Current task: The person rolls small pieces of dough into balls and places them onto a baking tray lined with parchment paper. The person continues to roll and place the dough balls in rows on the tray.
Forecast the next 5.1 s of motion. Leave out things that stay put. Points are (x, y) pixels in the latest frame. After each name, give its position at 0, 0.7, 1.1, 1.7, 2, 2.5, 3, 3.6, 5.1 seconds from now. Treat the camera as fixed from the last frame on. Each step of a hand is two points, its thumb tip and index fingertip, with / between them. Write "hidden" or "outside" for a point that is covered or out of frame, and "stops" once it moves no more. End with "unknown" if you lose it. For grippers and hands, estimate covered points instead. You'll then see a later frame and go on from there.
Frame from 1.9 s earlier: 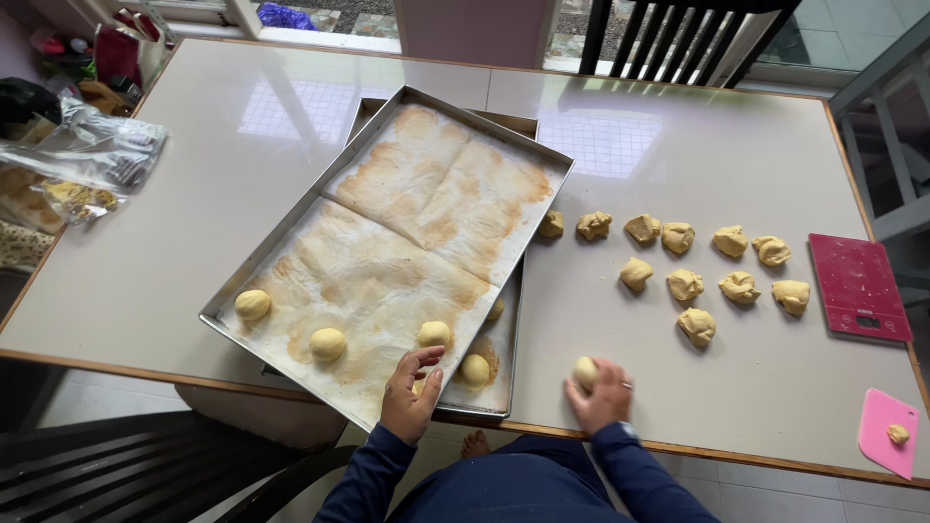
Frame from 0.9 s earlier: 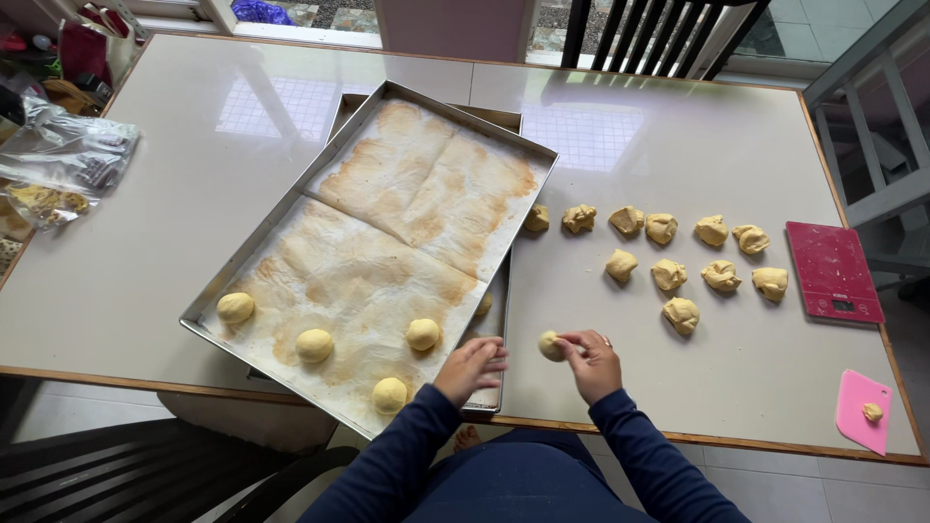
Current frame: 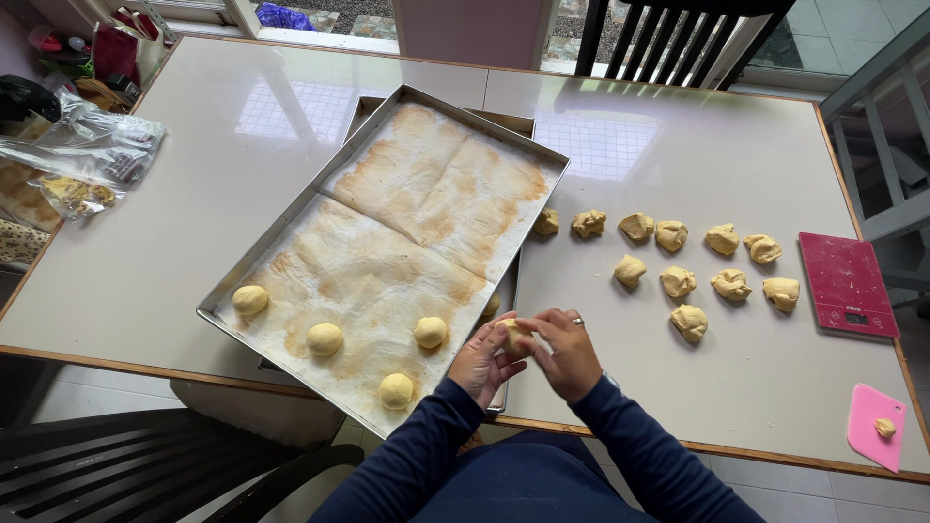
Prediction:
yellow dough ball: (513, 337) (516, 339) (501, 332) (500, 324) (474, 322) (377, 288) (373, 294) (365, 286) (365, 286)
yellow dough piece: (545, 222) (545, 222) (545, 222) (545, 222) (545, 222) (545, 222) (545, 222) (532, 230) (568, 372)
left hand: (506, 328)/(513, 316) (509, 332)/(505, 295) (480, 308)/(510, 300) (503, 334)/(497, 294) (496, 328)/(475, 299) (398, 301)/(373, 276) (375, 313)/(366, 280) (414, 315)/(389, 280) (440, 350)/(437, 331)
right hand: (517, 337)/(513, 322) (518, 332)/(520, 331) (505, 340)/(508, 322) (517, 315)/(511, 313) (491, 342)/(495, 293) (540, 340)/(545, 304) (560, 328)/(565, 310) (540, 246)/(538, 223) (555, 376)/(567, 374)

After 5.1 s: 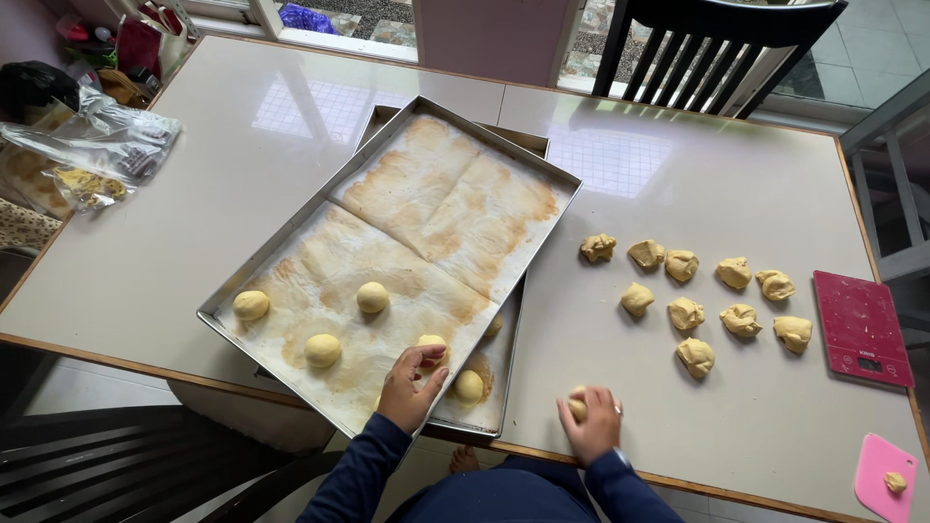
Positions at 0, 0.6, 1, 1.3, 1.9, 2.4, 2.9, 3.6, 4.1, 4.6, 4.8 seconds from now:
yellow dough piece: (577, 405) (578, 392) (576, 359) (619, 382) (608, 385) (590, 383) (539, 360) (524, 372) (546, 363) (552, 361) (548, 368)
left hand: (444, 371)/(443, 351) (455, 372)/(456, 352) (453, 368)/(454, 348) (453, 364)/(454, 345) (463, 357)/(462, 338) (469, 361)/(471, 343) (509, 347)/(540, 370) (524, 368)/(527, 339) (534, 353)/(540, 330) (527, 329)/(546, 324) (523, 329)/(546, 341)
right hand: (561, 403)/(573, 401) (569, 399)/(580, 388) (555, 344)/(569, 356) (604, 381)/(629, 376) (593, 389)/(620, 380) (578, 390)/(619, 380) (544, 377)/(550, 367) (531, 354)/(533, 354) (548, 362)/(559, 360) (561, 343)/(549, 339) (548, 385)/(542, 352)

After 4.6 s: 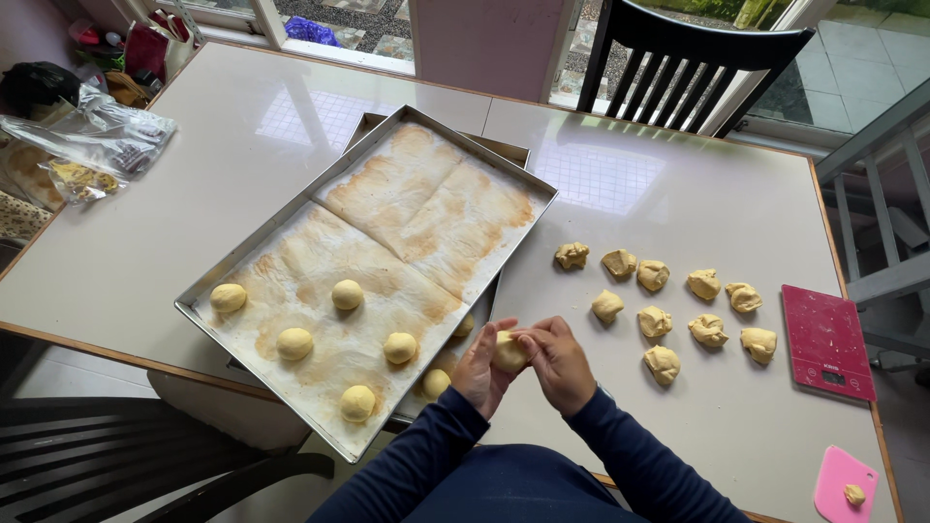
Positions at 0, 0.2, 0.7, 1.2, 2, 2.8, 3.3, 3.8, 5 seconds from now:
yellow dough piece: (509, 350) (506, 357) (511, 372) (507, 345) (284, 256) (289, 257) (290, 248) stops
yellow dough piece: (571, 256) (571, 256) (571, 256) (571, 256) (571, 256) (571, 256) (568, 257) (564, 364) (538, 357)
left hand: (493, 322)/(514, 319) (491, 323)/(513, 336) (506, 332)/(526, 344) (497, 331)/(510, 320) (308, 256)/(258, 234) (291, 251)/(254, 236) (360, 315)/(353, 300) (386, 316)/(386, 305) (407, 337)/(409, 327)
right hand: (525, 337)/(514, 333) (512, 378)/(506, 346) (516, 369)/(507, 357) (516, 342)/(513, 337) (537, 366)/(543, 329) (586, 315)/(589, 306) (564, 265)/(568, 255) (555, 366)/(573, 356) (523, 354)/(539, 364)

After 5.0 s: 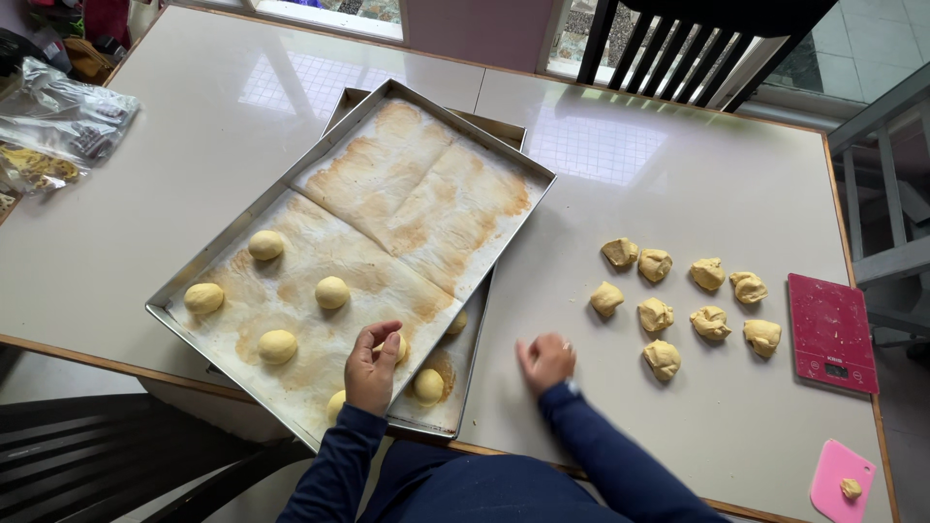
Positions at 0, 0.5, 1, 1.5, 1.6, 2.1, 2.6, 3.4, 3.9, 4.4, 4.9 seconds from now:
yellow dough piece: (533, 353) (544, 352) (559, 341) (567, 347) (549, 357) (543, 388) (506, 360) (496, 366) (476, 361) (466, 364) (464, 358)
left hand: (396, 336)/(397, 324) (404, 328)/(407, 319) (402, 329)/(405, 320) (408, 334)/(410, 324) (415, 335)/(418, 326) (472, 354)/(477, 344) (501, 350)/(512, 337) (495, 346)/(503, 338) (456, 322)/(495, 325) (441, 314)/(495, 312) (452, 325)/(480, 328)
right hand: (518, 345)/(534, 354) (525, 343)/(542, 351) (546, 327)/(556, 341) (545, 332)/(571, 330) (517, 350)/(550, 334) (541, 373)/(545, 375) (507, 374)/(522, 341) (502, 356)/(505, 353) (473, 380)/(486, 339) (471, 374)/(466, 358) (470, 365)/(469, 349)

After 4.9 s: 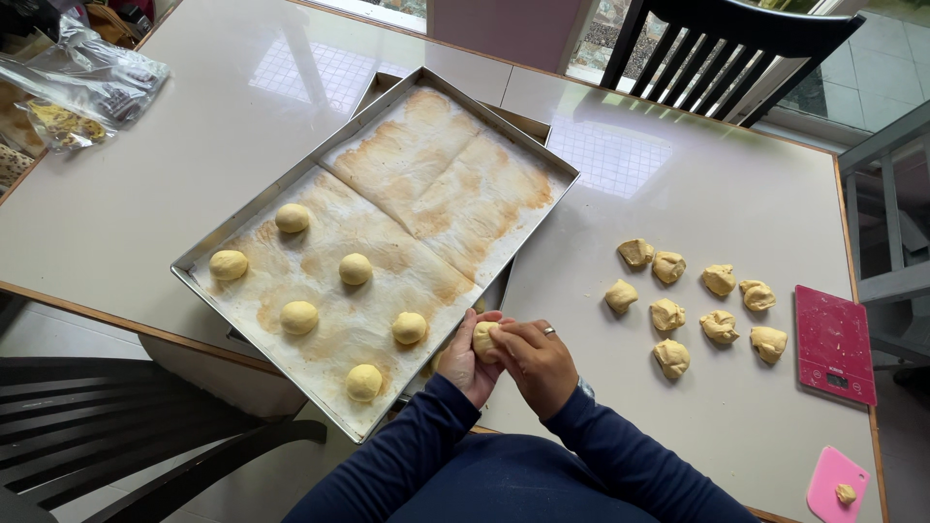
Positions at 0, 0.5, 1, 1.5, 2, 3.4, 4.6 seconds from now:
yellow dough piece: (487, 340) (496, 346) (468, 299) (452, 284) (444, 284) stops
yellow dough piece: (620, 296) (620, 296) (620, 296) (620, 296) (620, 296) (581, 355) (557, 377)
left hand: (470, 311)/(497, 316) (482, 321)/(500, 311) (484, 315)/(463, 275) (465, 317)/(453, 263) (437, 280)/(441, 259) (374, 318)/(379, 312) (397, 315)/(398, 306)
right hand: (489, 348)/(490, 332) (504, 347)/(501, 342) (540, 340)/(569, 289) (580, 364)/(598, 327) (617, 322)/(632, 307) (570, 344)/(589, 340) (540, 372)/(550, 378)

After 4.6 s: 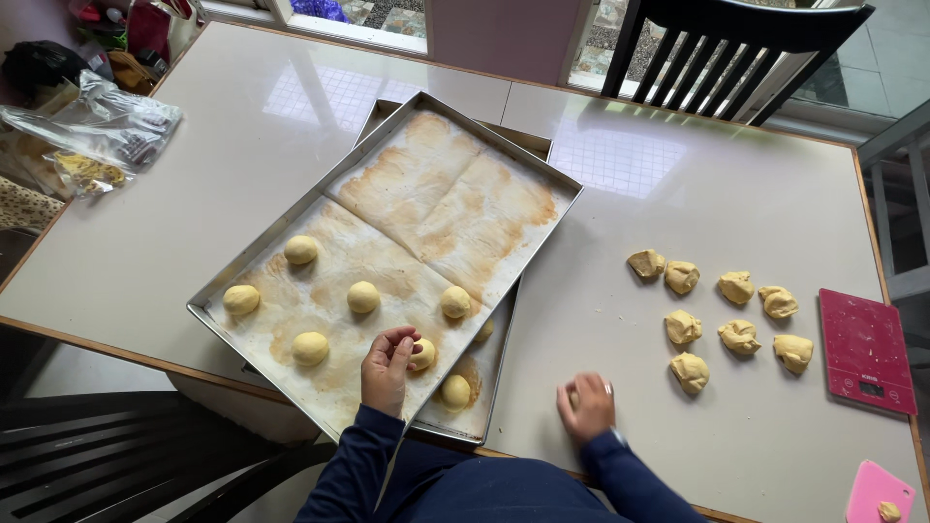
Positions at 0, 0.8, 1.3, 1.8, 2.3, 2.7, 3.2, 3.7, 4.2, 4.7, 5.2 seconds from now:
yellow dough piece: (574, 395) (617, 374) (592, 404) (544, 379) (544, 388) (540, 375) (521, 392) (494, 384) (492, 354) (424, 271) (403, 258)
left hand: (409, 339)/(410, 329) (408, 340)/(410, 331) (436, 342)/(439, 334) (520, 353)/(544, 363) (522, 360)/(538, 346) (524, 360)/(531, 342) (518, 366)/(512, 327) (480, 332)/(510, 341) (517, 374)/(489, 318) (446, 284)/(420, 245) (399, 285)/(408, 230)
right hand: (558, 388)/(569, 393) (602, 368)/(632, 355) (599, 389)/(602, 392) (542, 381)/(541, 376) (536, 364)/(540, 363) (524, 383)/(532, 349) (520, 374)/(522, 366) (501, 375)/(495, 369) (516, 343)/(515, 338) (532, 327)/(556, 293) (609, 349)/(624, 329)

